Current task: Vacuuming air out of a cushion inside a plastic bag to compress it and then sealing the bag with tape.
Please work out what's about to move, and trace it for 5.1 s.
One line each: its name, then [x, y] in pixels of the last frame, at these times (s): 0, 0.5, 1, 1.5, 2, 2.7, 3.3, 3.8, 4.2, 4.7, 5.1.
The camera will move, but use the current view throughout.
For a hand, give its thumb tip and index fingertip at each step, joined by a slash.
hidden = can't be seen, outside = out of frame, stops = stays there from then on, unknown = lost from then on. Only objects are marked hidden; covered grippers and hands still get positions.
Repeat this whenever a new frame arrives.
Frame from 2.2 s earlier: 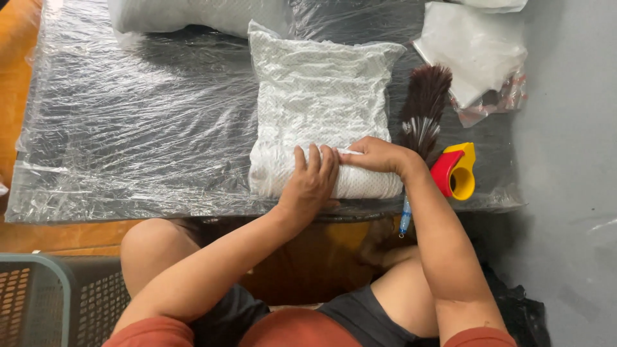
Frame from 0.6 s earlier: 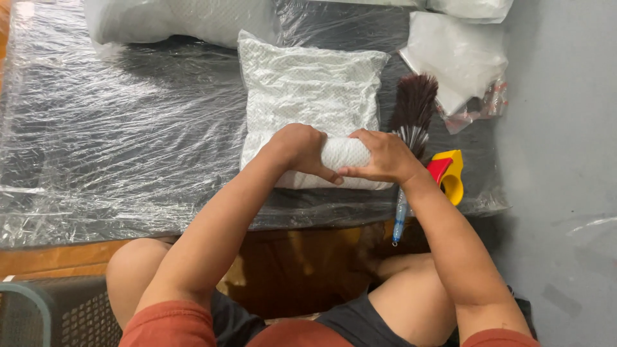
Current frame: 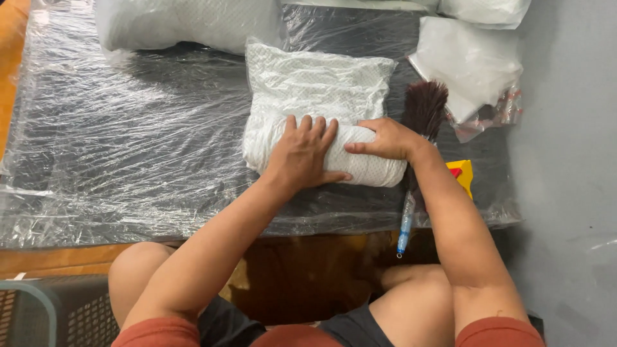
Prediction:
white cushion in a clear plastic bag: [322, 118] [323, 122] [320, 118] [316, 154] [315, 178] [319, 168] [321, 158] [322, 154] [322, 162] [305, 207] [315, 208]
left hand: [343, 176]/[333, 120] [344, 163]/[326, 123] [348, 146]/[324, 116] [348, 200]/[321, 162] [349, 198]/[320, 172] [342, 176]/[314, 148] [348, 138]/[319, 128] [337, 98]/[322, 116] [332, 114]/[314, 118] [316, 209]/[298, 185] [319, 224]/[300, 191]
right hand: [344, 150]/[355, 142] [346, 139]/[362, 104] [331, 173]/[347, 106] [335, 215]/[347, 150] [345, 235]/[345, 163] [343, 200]/[346, 154] [333, 168]/[343, 122] [331, 125]/[342, 115] [333, 153]/[345, 117] [341, 224]/[342, 189] [321, 183]/[329, 139]

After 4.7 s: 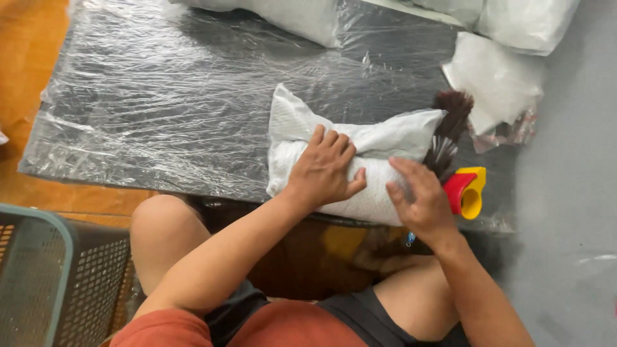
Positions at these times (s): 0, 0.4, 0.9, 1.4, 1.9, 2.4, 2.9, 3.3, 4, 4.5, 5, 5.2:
white cushion in a clear plastic bag: [352, 168] [354, 173] [352, 172] [350, 175] [360, 180] [367, 157] [349, 144] [351, 142] [359, 143] stops
left hand: [363, 171]/[349, 147] [361, 184]/[350, 153] [362, 178]/[348, 140] [367, 184]/[350, 138] [355, 224]/[375, 143] [368, 191]/[380, 138] [361, 201]/[378, 143] [364, 198]/[376, 146] [364, 197]/[385, 156] [365, 198]/[388, 158] stops
right hand: [384, 186]/[391, 157] [365, 153]/[374, 119] [358, 154]/[370, 141] [350, 222]/[371, 149] [361, 224]/[379, 160] [369, 192]/[390, 147] [369, 175]/[382, 146] [347, 187]/[382, 145] [603, 203]/outside outside outside outside

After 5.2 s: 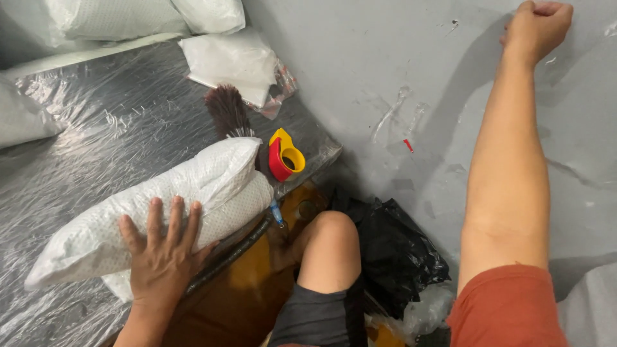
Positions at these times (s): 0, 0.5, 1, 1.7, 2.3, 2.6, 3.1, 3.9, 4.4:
white cushion in a clear plastic bag: [157, 212] [159, 213] [160, 215] [183, 215] stops
strip of clear tape: [516, 14] [526, 9] [549, 10] [286, 101] [200, 218] [212, 217] [215, 222] [204, 231] [213, 228]
right hand: [534, 6]/[541, 8] [532, 18]/[533, 12] [547, 4]/[536, 10] [293, 112]/[296, 122] [201, 216]/[212, 221] [205, 212]/[219, 216] [207, 211]/[221, 215] [207, 229]/[214, 227] [241, 230]/[254, 242]

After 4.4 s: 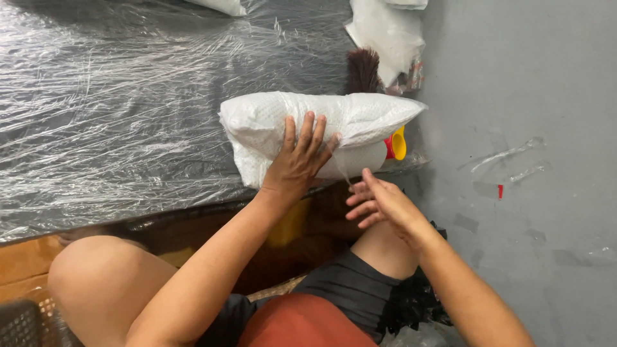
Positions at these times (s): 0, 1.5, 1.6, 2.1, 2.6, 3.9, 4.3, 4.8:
strip of clear tape: [337, 156] [336, 153] [335, 154] [335, 155] [329, 155] [330, 151] [326, 150] [324, 150]
left hand: [317, 176]/[335, 136] [317, 181]/[332, 141] [317, 182]/[332, 141] [316, 184]/[331, 144] [313, 181]/[327, 148] [316, 184]/[330, 152] [320, 183]/[319, 158] [318, 181]/[319, 156]
right hand: [368, 170]/[357, 187] [334, 130]/[324, 113] [333, 129]/[324, 113] [330, 125]/[321, 112] [331, 129]/[322, 117] [334, 131]/[323, 117] [339, 124]/[328, 100] [346, 177]/[347, 153]

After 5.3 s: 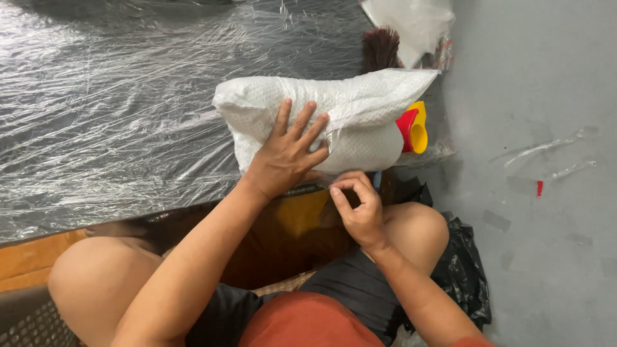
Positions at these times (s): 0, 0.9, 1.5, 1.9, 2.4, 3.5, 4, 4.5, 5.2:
left hand: [325, 173]/[321, 145] [322, 171]/[318, 142] [314, 166]/[332, 128] [320, 165]/[330, 128] [323, 167]/[328, 127] [311, 177]/[323, 125] [309, 177]/[323, 124] [307, 177]/[323, 122] [313, 176]/[320, 118]
right hand: [333, 189]/[333, 188] [335, 203]/[332, 205] [326, 202]/[325, 204] [326, 198]/[326, 200] [322, 190]/[323, 190] [324, 190]/[326, 193] [327, 183]/[316, 179] [331, 165]/[326, 151] [329, 101]/[320, 81]

